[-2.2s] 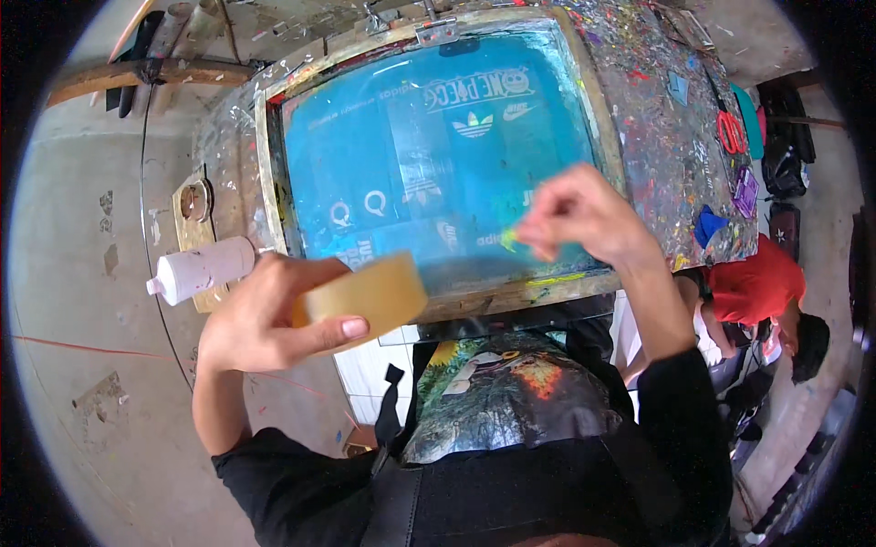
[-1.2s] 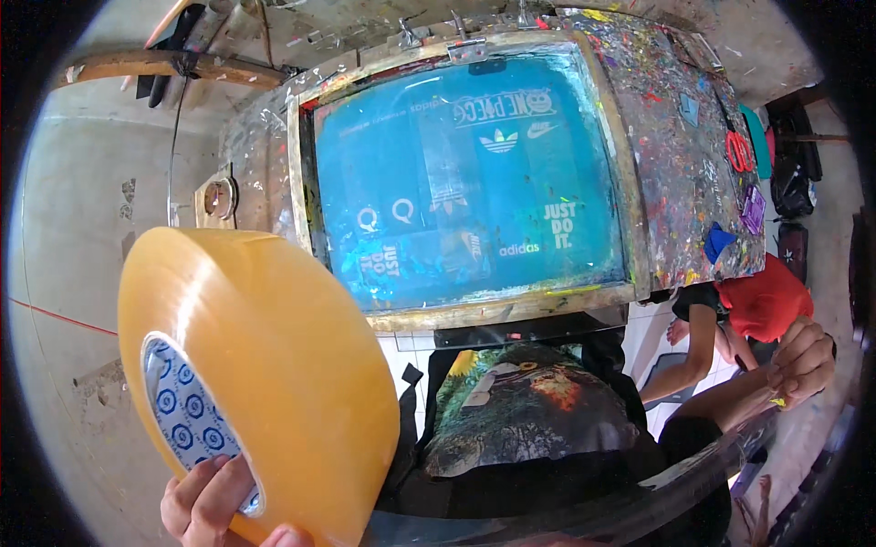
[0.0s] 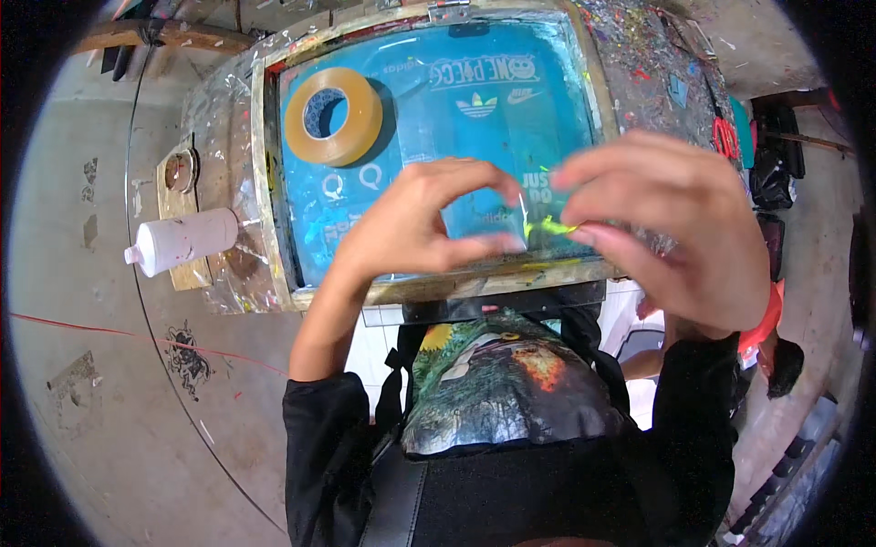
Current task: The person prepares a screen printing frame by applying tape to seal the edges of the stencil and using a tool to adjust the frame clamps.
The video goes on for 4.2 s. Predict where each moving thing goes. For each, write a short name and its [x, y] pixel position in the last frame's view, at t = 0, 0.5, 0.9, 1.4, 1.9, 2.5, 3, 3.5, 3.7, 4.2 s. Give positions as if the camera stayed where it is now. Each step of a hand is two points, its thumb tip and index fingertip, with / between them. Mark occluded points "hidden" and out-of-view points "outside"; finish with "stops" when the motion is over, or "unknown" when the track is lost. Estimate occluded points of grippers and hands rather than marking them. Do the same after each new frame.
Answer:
clear tape strip with yellow paint marks: [545, 226] [502, 264] [504, 268] [499, 266] [497, 267] [497, 266] [502, 262] [510, 260] stops
left hand: [508, 258]/[522, 185] [412, 264]/[408, 256] [404, 270]/[410, 268] [409, 265]/[414, 267] [418, 266]/[410, 269] [406, 271]/[378, 262] [481, 297]/[468, 272] [506, 300]/[500, 268] [506, 299]/[498, 269] [488, 266]/[482, 239]
right hand: [600, 251]/[583, 213] [593, 244]/[587, 227] [600, 258]/[592, 252] [579, 247]/[588, 247] [574, 245]/[582, 243] [579, 243]/[590, 231] [571, 259]/[558, 257] [564, 263]/[550, 262] [559, 263]/[546, 261] [523, 170]/[520, 150]

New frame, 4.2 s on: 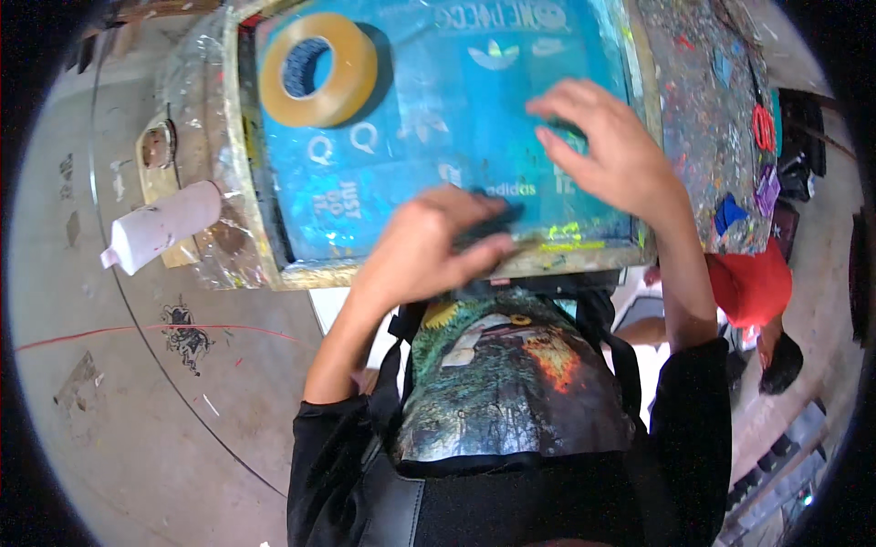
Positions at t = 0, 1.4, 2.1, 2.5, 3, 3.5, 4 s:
roll of clear packing tape: [318, 70] [171, 447] [285, 145] [323, 154] [332, 163] stops
clear tape strip: hidden [654, 484] [740, 152] [656, 59] [617, 75] [510, 16] [487, 17]
left hand: [501, 247]/[495, 213] outside [357, 192]/[365, 163] [391, 176]/[379, 136] [552, 86]/[558, 55] [396, 37]/[390, 36] [394, 35]/[387, 33]
right hand: [550, 137]/[546, 112] [787, 377]/[788, 371] [774, 166]/[776, 158] [723, 61]/[703, 24] [718, 73]/[692, 40] [625, 26]/[616, 17] [581, 33]/[579, 26]

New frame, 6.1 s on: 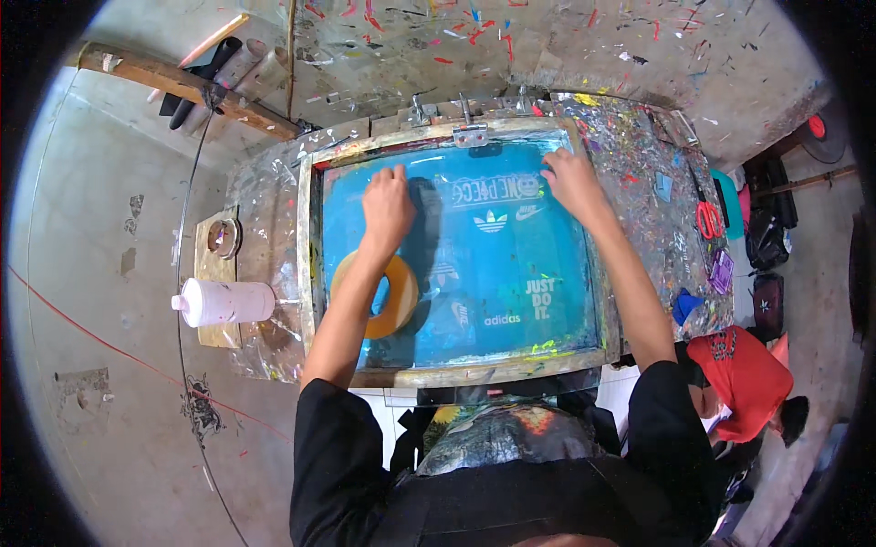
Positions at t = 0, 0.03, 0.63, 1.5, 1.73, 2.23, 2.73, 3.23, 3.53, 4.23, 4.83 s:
roll of clear packing tape: [378, 294] [378, 294] [373, 288] [343, 327] [315, 405] [303, 428] [382, 291] [383, 302] stops
clear tape strip: hidden hidden hidden [549, 368] [612, 495] [639, 322] [613, 228] [500, 179] [487, 183] [479, 172] [478, 173]
left hand: [409, 191]/[408, 179] [411, 187]/[413, 177] [399, 327]/[383, 306] [423, 402]/[406, 340] [431, 534]/[424, 502] outside [422, 328]/[424, 305] [455, 231]/[453, 220] [418, 200]/[414, 194] [412, 190]/[409, 187] [415, 195]/[404, 182]
right hand: [544, 176]/[544, 170] [542, 175]/[542, 169] [422, 314]/[411, 262] [684, 324]/[687, 328] [760, 390]/[760, 384] [657, 312]/[662, 310] [647, 225]/[639, 208] [553, 144]/[553, 133] [550, 175]/[554, 172] [550, 177]/[548, 162] [546, 181]/[550, 166]

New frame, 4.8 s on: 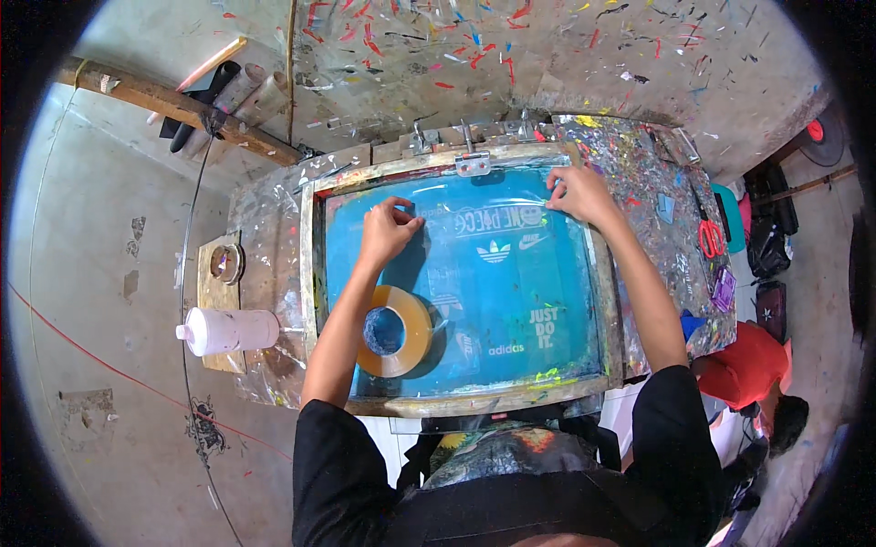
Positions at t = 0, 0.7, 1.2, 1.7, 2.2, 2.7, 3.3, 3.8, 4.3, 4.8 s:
roll of clear packing tape: [390, 331] [390, 331] [389, 324] [392, 364] [339, 402] [305, 449] [373, 318] stops
clear tape strip: hidden hidden hidden [459, 358] [588, 480] [619, 457] [641, 267] [516, 248] [518, 263] [516, 266]
left hand: [420, 222]/[409, 208] [444, 211]/[444, 201] [416, 365]/[396, 332] [407, 409]/[389, 362] [433, 499]/[423, 469] outside [414, 349]/[414, 331] [485, 297]/[460, 265] [473, 294]/[476, 256] [477, 284]/[482, 249]
right hand: [551, 206]/[555, 191] [526, 204]/[523, 197] [443, 346]/[426, 289] [475, 351]/[472, 353] [741, 379]/[739, 380] [669, 344]/[671, 350] [666, 245]/[667, 234] [556, 212]/[566, 203] [554, 239]/[560, 235] [551, 239]/[557, 231]

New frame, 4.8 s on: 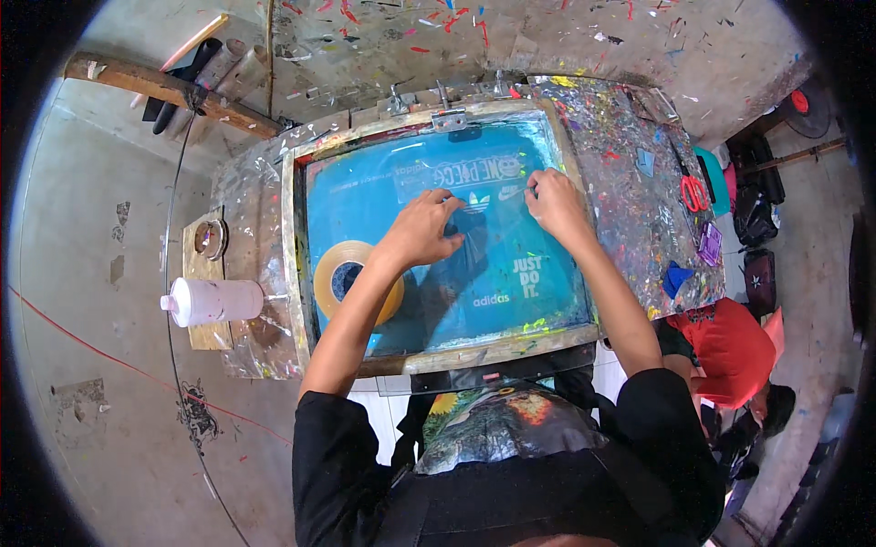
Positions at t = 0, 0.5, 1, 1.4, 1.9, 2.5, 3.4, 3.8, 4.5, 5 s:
clear tape strip: [495, 219] [497, 226] [493, 250] [512, 267] hidden hidden hidden [561, 135] [537, 173] [542, 225]
left hand: [457, 237]/[461, 203] [452, 254]/[469, 209] [449, 274]/[471, 228] [480, 295]/[518, 253] [479, 301]/[507, 269] [508, 321]/[521, 297] [485, 304]/[446, 258] [478, 291]/[451, 234] [533, 195]/[519, 158] [531, 197]/[535, 183]
right hand: [530, 193]/[535, 185] [526, 198]/[528, 195] [522, 245]/[522, 233] [537, 269]/[533, 258] [384, 348]/[361, 330] [630, 71]/[615, 80] [633, 83]/[619, 85] [598, 101]/[575, 99] [558, 139]/[536, 136] [582, 208]/[549, 186]

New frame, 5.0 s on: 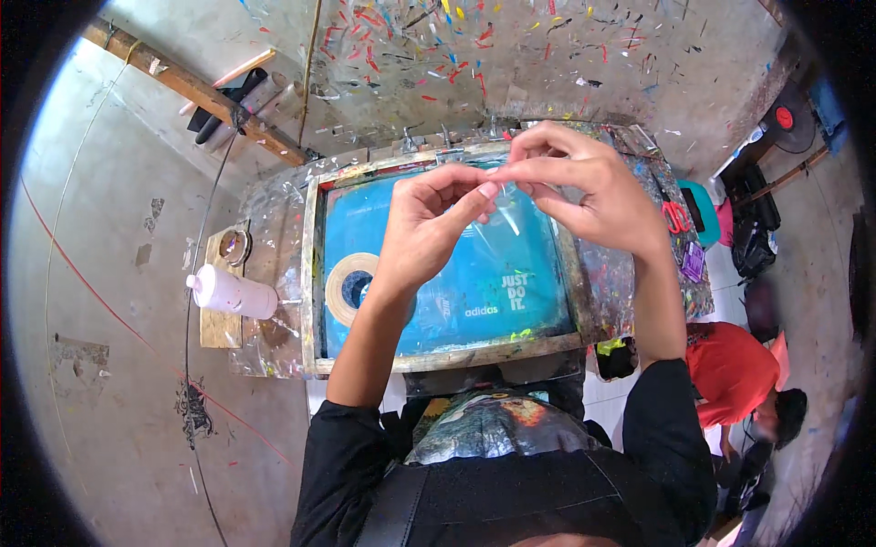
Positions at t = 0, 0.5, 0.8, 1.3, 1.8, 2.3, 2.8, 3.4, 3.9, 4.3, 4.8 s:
clear tape strip: [504, 208] [511, 237] [518, 258] [517, 247] [506, 236] [492, 221] [473, 165] [459, 177] stops
left hand: [495, 188]/[500, 181] [503, 214]/[505, 213] [510, 251]/[511, 250] [504, 246]/[505, 241] [489, 238]/[490, 232] [484, 222]/[483, 216] [452, 225]/[446, 226] [397, 188]/[399, 195] [404, 194]/[405, 194] [401, 199]/[402, 198] [402, 200]/[397, 191]
right hand: [533, 194]/[502, 174] [549, 219]/[534, 209] [550, 267]/[531, 255] [529, 251]/[534, 242] [517, 234]/[517, 214] [500, 229]/[493, 210] [504, 113]/[503, 121] [524, 169]/[522, 170] [525, 180]/[525, 176] stops

